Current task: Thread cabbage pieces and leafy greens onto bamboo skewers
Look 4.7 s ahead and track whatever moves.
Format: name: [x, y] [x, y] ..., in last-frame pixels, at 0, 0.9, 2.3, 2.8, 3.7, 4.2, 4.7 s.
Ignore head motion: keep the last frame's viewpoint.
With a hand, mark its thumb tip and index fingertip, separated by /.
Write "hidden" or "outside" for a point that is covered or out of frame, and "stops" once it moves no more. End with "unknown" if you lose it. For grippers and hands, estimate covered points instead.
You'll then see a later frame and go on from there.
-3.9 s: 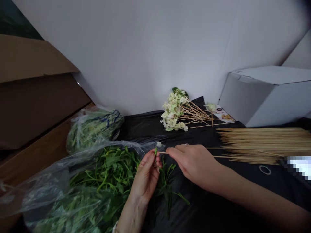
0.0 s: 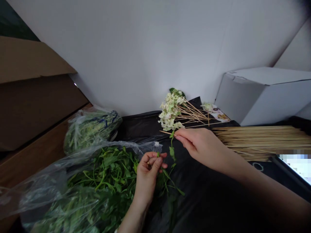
bamboo skewer: [204, 142] [198, 152] [201, 147] [208, 134] [210, 131] [197, 147] [196, 147]
leafy green stem: [172, 147] [171, 161] [170, 162] [176, 144] [179, 142] [167, 161] [166, 163]
leafy green stem: [165, 175] [162, 172] [164, 160] [167, 138] [171, 133] [161, 160] [160, 162]
leafy green stem: hidden hidden hidden hidden [159, 187] [154, 176] [154, 177]
left hand: [164, 157]/[158, 157] [156, 155]/[154, 152] [166, 160]/[164, 155] [172, 170]/[176, 167] [159, 162]/[157, 160] [153, 155]/[149, 151] [154, 156]/[150, 151]
right hand: [179, 136]/[177, 141] [173, 153]/[175, 159] [173, 149]/[177, 156] [182, 132]/[183, 140] [183, 130]/[184, 137] [172, 151]/[175, 159] [171, 155]/[175, 162]

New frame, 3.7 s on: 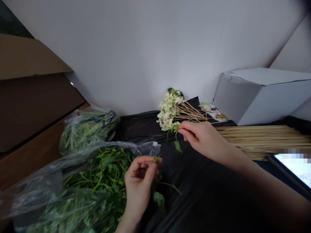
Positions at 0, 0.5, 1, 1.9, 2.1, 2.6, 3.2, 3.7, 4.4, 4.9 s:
bamboo skewer: [208, 131] [195, 146] [194, 147] [195, 160] [194, 159] [216, 122] [210, 128] [208, 128] [208, 130] [197, 146]
leafy green stem: [177, 142] [165, 161] [164, 164] [165, 168] [166, 170] [172, 154] [179, 135] [175, 138] [173, 142] [171, 158]
leafy green stem: [169, 133] [159, 160] [158, 163] hidden hidden hidden hidden hidden hidden hidden
leafy green stem: [157, 188] [152, 177] [152, 178] [155, 180] [157, 180] [185, 111] [173, 128] [168, 133] [167, 136] hidden
leafy green stem: hidden hidden hidden hidden hidden hidden hidden [163, 180] [162, 183] [154, 174]
left hand: [157, 163]/[155, 161] [151, 156]/[147, 151] [152, 157]/[148, 152] [154, 156]/[152, 154] [157, 158]/[156, 156] [163, 163]/[164, 160] [159, 166]/[160, 160] [162, 165]/[162, 163] [162, 162]/[162, 152] [156, 157]/[155, 152]
right hand: [181, 130]/[182, 137] [170, 151]/[174, 159] [169, 155]/[173, 162] [171, 158]/[173, 165] [170, 158]/[171, 166] [191, 116]/[188, 120] [184, 124]/[179, 127] [183, 126]/[178, 130] [180, 129]/[176, 132] [173, 148]/[171, 152]

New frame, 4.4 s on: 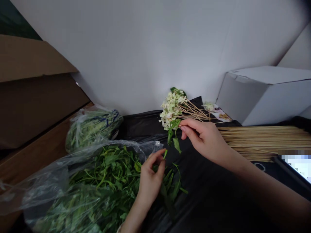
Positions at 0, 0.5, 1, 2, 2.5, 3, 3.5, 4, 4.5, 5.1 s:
bamboo skewer: [211, 130] [200, 146] [198, 147] [197, 155] [196, 157] [196, 156] [216, 124] [212, 128] [205, 135] [197, 147]
leafy green stem: [176, 141] [173, 157] [172, 163] hidden hidden hidden hidden hidden hidden hidden
leafy green stem: [164, 181] [156, 172] [155, 174] [156, 183] [155, 183] [157, 185] [166, 136] [161, 145] hidden hidden
leafy green stem: hidden hidden hidden hidden hidden hidden hidden [177, 169] [159, 171] [156, 172]
left hand: [164, 161]/[165, 151] [159, 155]/[158, 151] [157, 155]/[155, 149] [158, 155]/[156, 151] [160, 157]/[158, 155] [154, 154]/[153, 152] [167, 161]/[165, 158] [173, 172]/[178, 160] [158, 154]/[163, 152] [156, 153]/[159, 151]
right hand: [183, 129]/[179, 131] [176, 147]/[174, 151] [173, 150]/[172, 156] [170, 154]/[169, 160] [168, 157]/[170, 164] [168, 155]/[169, 161] [189, 121]/[185, 124] [185, 125]/[182, 127] [181, 135]/[178, 138] [177, 147]/[176, 153]

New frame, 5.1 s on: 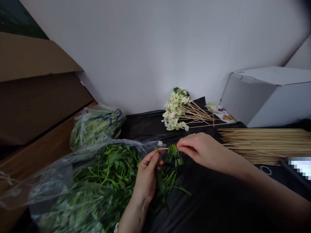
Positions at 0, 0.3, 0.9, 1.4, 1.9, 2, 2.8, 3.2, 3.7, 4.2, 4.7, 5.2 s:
bamboo skewer: [202, 148] [201, 148] [201, 148] [201, 149] [202, 148] [202, 149] [215, 130] [209, 134] [200, 149] [200, 149] [200, 150] [200, 154]
leafy green stem: [159, 172] [159, 172] [159, 173] [160, 173] [161, 174] [162, 175] [167, 144] hidden hidden hidden hidden hidden
leafy green stem: hidden hidden hidden hidden hidden hidden [172, 172] [158, 171] stops
left hand: [160, 153]/[162, 151] [159, 152]/[160, 152] [159, 153]/[159, 152] [161, 155]/[159, 151] [163, 157]/[160, 155] [163, 157]/[161, 155] [180, 173]/[181, 173] [158, 153]/[157, 151] [158, 153]/[157, 150] [159, 154]/[158, 151] stops
right hand: [181, 147]/[180, 154] [180, 148]/[179, 155] [180, 149]/[179, 156] [178, 150]/[180, 157] [177, 152]/[180, 161] [177, 152]/[180, 160] [190, 126]/[185, 128] [188, 135]/[186, 140] [180, 150]/[184, 158] [179, 151]/[184, 159] [178, 152]/[182, 160] [178, 154]/[183, 161]

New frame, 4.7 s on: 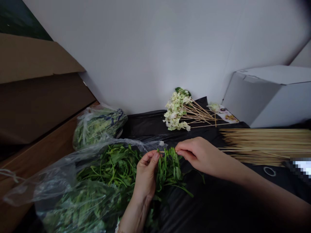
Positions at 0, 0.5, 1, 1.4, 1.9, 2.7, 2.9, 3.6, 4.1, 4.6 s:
bamboo skewer: [202, 150] [202, 154] [200, 156] [196, 153] [199, 146] [199, 147] [197, 149] [197, 149] [197, 152] [196, 154]
right hand: [180, 152]/[183, 160] [180, 154]/[184, 161] [178, 154]/[182, 162] [179, 156]/[180, 164] [182, 148]/[179, 154] [182, 149]/[182, 156] [180, 150]/[181, 157] [179, 150]/[180, 157] [180, 152]/[182, 160] [177, 153]/[176, 161]

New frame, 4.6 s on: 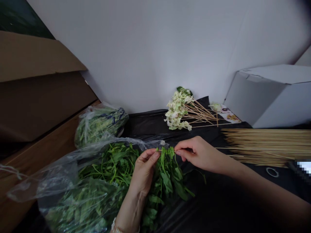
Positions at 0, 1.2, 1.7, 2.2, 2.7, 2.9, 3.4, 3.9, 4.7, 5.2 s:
bamboo skewer: [199, 153] [188, 144] [203, 105] [218, 116] [217, 119] stops
bamboo skewer: [233, 148] [233, 148] [233, 148] [233, 148] [242, 148] [235, 145] [224, 149] [217, 149] [206, 170] [217, 165]
leafy green stem: [157, 178] [149, 166] [157, 92] hidden hidden hidden hidden hidden hidden hidden
bunch of loose leafy greens: hidden hidden [162, 186] [162, 186] [162, 186] [162, 186] [165, 186] [164, 189] [162, 202] [171, 202]
open clear plastic bag of greens: [91, 188] [91, 188] [91, 188] [91, 188] [91, 188] [91, 188] [91, 188] [91, 188] [93, 196] [93, 192]
left hand: [160, 153]/[157, 150] [155, 151]/[155, 158] [164, 159]/[165, 147] [171, 161]/[172, 155] [167, 160]/[166, 166] [168, 168]/[170, 168] [165, 160]/[166, 160] [164, 158]/[159, 153] [130, 157]/[135, 149] [148, 190]/[165, 170]
right hand: [179, 152]/[178, 160] [186, 145]/[183, 149] [205, 112]/[202, 114] [210, 126]/[210, 127] [217, 145]/[215, 146] [208, 141]/[206, 144] [188, 143]/[188, 148] [182, 145]/[181, 150] [184, 172]/[180, 175] [187, 162]/[181, 162]

